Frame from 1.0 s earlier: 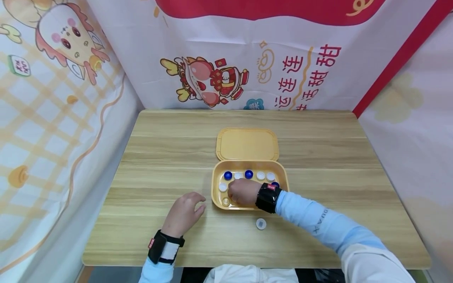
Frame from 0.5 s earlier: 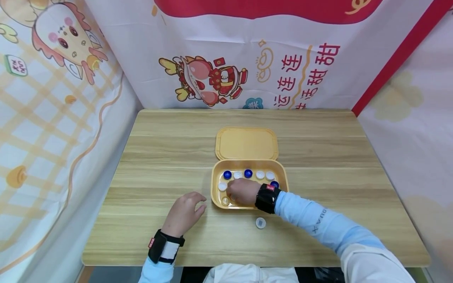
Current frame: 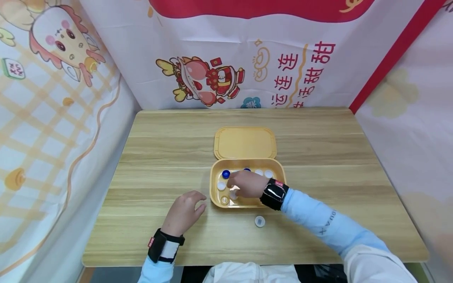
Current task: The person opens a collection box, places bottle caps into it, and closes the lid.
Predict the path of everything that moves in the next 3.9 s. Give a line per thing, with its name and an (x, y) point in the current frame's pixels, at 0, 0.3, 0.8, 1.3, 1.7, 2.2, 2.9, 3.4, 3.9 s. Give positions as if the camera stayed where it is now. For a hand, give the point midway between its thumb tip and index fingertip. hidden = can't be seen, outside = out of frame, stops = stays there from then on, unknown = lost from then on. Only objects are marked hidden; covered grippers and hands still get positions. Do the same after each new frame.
left hand: (203, 202) (205, 200) (210, 197) (218, 197) (231, 199) (259, 212) (267, 226) stops
right hand: (228, 191) (236, 185) (264, 182) (286, 190) (291, 199) (293, 201) stops

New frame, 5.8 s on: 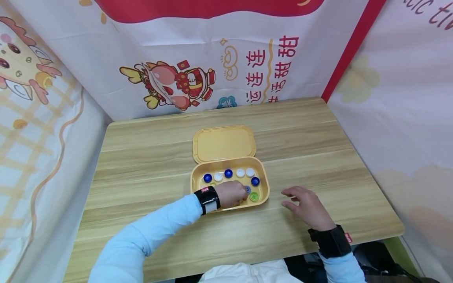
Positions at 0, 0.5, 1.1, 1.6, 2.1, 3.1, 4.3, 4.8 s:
left hand: (238, 200) (238, 200) (237, 199) (234, 193) (220, 187) (186, 173) (188, 151) (190, 152)
right hand: (278, 198) (278, 198) (277, 198) (275, 195) (258, 185) (245, 169) (251, 141) (250, 144)

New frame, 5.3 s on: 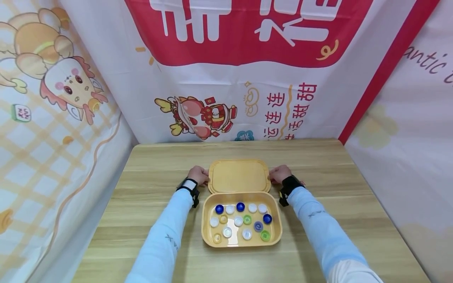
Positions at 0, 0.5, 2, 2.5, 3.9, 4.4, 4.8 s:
yellow box lid: (239, 176) (237, 173) (241, 169) (242, 180) (242, 213) stops
left hand: (207, 178) (204, 174) (201, 169) (200, 179) (200, 208) stops
right hand: (265, 176) (265, 172) (275, 167) (278, 176) (278, 207) stops

